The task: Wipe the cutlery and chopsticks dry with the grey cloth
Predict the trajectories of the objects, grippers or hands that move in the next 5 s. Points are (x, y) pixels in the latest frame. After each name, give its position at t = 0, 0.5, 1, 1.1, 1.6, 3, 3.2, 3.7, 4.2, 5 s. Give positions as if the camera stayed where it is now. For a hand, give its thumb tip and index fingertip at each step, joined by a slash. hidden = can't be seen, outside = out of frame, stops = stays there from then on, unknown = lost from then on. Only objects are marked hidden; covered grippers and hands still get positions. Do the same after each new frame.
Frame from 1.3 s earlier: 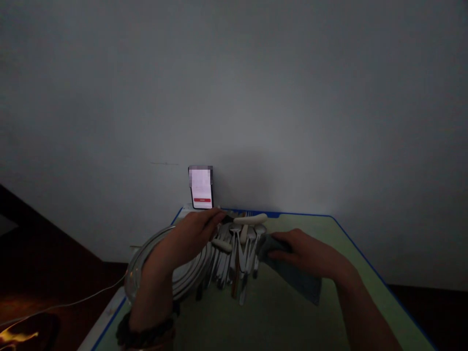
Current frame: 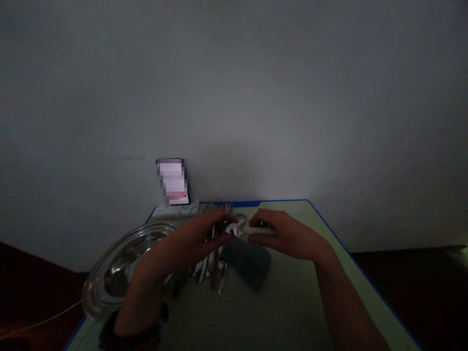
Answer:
grey cloth: (249, 262) (244, 264) (260, 215) (248, 224) (243, 220) (250, 249) (250, 249) (263, 242) (266, 262) (260, 267)
white-handled fork: (249, 230) (218, 221) (219, 223) (220, 220) (223, 219) (211, 230) (209, 231) (211, 225) (212, 217) (309, 215)
left hand: (231, 237)/(238, 224) (209, 229)/(209, 236) (211, 225)/(211, 235) (216, 226)/(217, 233) (225, 228)/(230, 228) (210, 231)/(214, 237) (210, 235)/(213, 238) (197, 225)/(200, 230) (202, 214)/(202, 221) (261, 230)/(257, 236)
right hand: (250, 239)/(250, 232) (246, 265)/(247, 249) (264, 214)/(265, 212) (252, 218)/(253, 210) (239, 223)/(248, 192) (239, 252)/(241, 244) (237, 254)/(239, 246) (250, 241)/(253, 244) (253, 254)/(251, 240) (310, 220)/(308, 216)

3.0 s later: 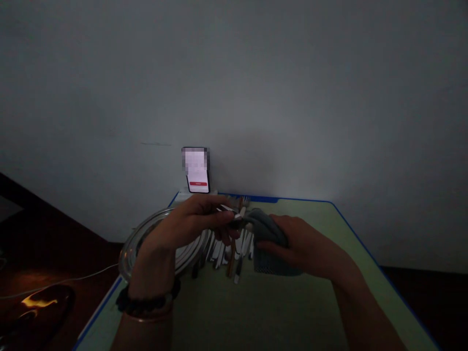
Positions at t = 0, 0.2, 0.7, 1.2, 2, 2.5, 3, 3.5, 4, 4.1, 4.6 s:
grey cloth: (272, 242) (272, 243) (287, 238) (284, 258) (277, 262) (277, 262) (277, 262) (277, 262) (282, 242) (282, 238) (278, 237)
white-handled fork: (239, 217) (237, 218) (239, 212) (238, 205) (333, 216) (340, 211) (339, 211) (341, 218) stops
left hand: (237, 218)/(241, 224) (237, 222)/(240, 226) (225, 211)/(226, 216) (227, 201)/(227, 208) (283, 225)/(278, 231) (284, 230)/(281, 233) (264, 243)/(266, 231) (250, 237)/(256, 228) (247, 238)/(248, 223) stops
right hand: (262, 244)/(263, 236) (260, 245)/(261, 238) (275, 234)/(276, 237) (272, 248)/(269, 234) (335, 221)/(332, 218) (341, 216)/(340, 210) (339, 217)/(336, 210) (321, 228)/(323, 213) (293, 240)/(287, 234) (294, 239)/(290, 231) (279, 264)/(273, 240)

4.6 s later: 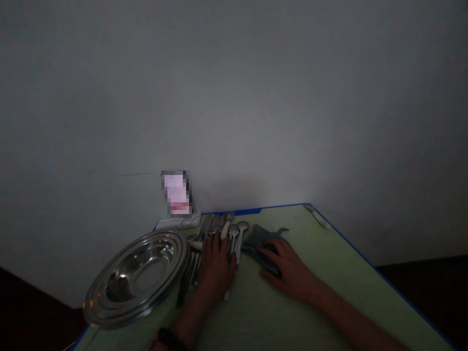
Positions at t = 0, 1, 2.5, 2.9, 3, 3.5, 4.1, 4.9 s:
grey cloth: (262, 244) (271, 239) (274, 232) (281, 228) (281, 229) (242, 223) (281, 230) (270, 235)
white-handled fork: (227, 225) (240, 224) (238, 230) (235, 224) (236, 228) (231, 237) (241, 238) (254, 252)
left hand: (231, 252)/(229, 238) (240, 256)/(245, 241) (237, 244)/(240, 239) (225, 237)/(229, 230) (224, 240)/(227, 234) (230, 257)/(235, 259) (240, 259)/(242, 265) (255, 284)/(264, 278)
right hand: (265, 272)/(257, 247) (276, 242)/(276, 250) (290, 225)/(280, 233) (303, 221)/(287, 223) (302, 222)/(288, 224) (254, 218)/(248, 222) (302, 228)/(288, 220) (291, 229)/(271, 229)

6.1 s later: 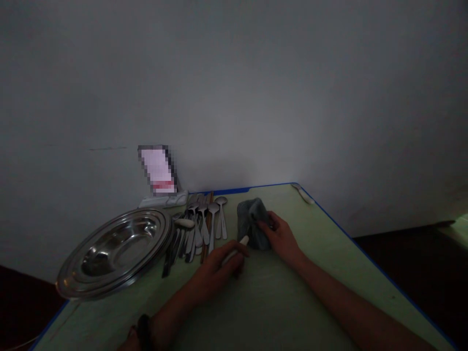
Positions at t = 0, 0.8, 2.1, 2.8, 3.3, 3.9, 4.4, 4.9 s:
grey cloth: (253, 221) (252, 228) (248, 221) (255, 217) (250, 227) (251, 229) (251, 229) (249, 235)
white-handled fork: (244, 241) (247, 235) (240, 235) (240, 226) (244, 228) (241, 224) (239, 229) (242, 239)
left hand: (243, 256)/(248, 260) (245, 254)/(250, 262) (243, 244)/(243, 240) (237, 240)/(240, 243) (240, 241)/(241, 250) (234, 239)/(238, 243) (239, 244)/(239, 240) (243, 249)/(245, 248)
right hand: (257, 222)/(255, 218) (260, 218)/(252, 228) (248, 218)/(246, 215) (264, 218)/(258, 215) (260, 215)/(253, 209) (258, 216)/(248, 213) (260, 212)/(251, 215) (249, 224)/(248, 218)

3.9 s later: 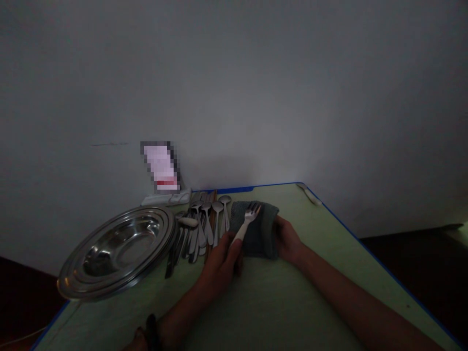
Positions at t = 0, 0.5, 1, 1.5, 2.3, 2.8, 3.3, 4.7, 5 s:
grey cloth: (256, 229) (256, 229) (255, 235) (255, 236) (258, 240) (260, 243) (260, 242) (247, 222) (247, 221)
white-handled fork: (246, 224) (244, 229) (247, 239) (248, 241) (248, 242) (249, 244) (249, 242) (246, 227) (239, 215)
left hand: (239, 239)/(243, 244) (245, 245)/(244, 240) (248, 250)/(250, 249) (250, 254)/(250, 253) (251, 255)/(252, 253) (250, 255)/(251, 257) (250, 254)/(252, 253) (247, 247)/(251, 239) (237, 227)/(240, 223)
right hand: (264, 216)/(253, 213) (266, 212)/(257, 215) (255, 224)/(253, 218) (257, 219)/(255, 221) (260, 230)/(253, 220) (255, 221)/(252, 221) (261, 212)/(258, 229) (246, 197)/(242, 209) (250, 198)/(244, 207)

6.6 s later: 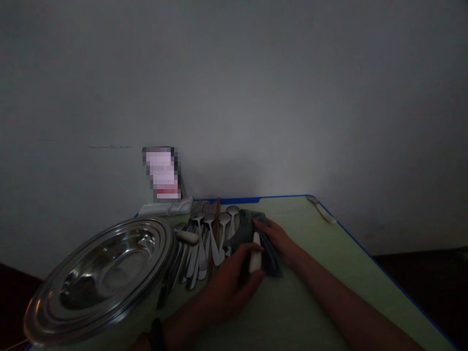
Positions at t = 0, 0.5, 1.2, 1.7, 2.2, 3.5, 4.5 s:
grey cloth: (257, 239) (257, 239) (258, 239) (258, 239) (258, 241) (254, 232) (257, 229)
left hand: (259, 274)/(261, 252) (260, 286)/(268, 265) (258, 276)/(262, 254) (251, 277)/(260, 255) (249, 264)/(256, 253) (249, 258)/(255, 249) (257, 258)/(250, 239)
right hand: (253, 219)/(250, 222) (257, 214)/(251, 220) (258, 214)/(248, 220) (260, 214)/(247, 222) (256, 217)/(249, 222) (261, 219)/(256, 219) (264, 211)/(248, 220)

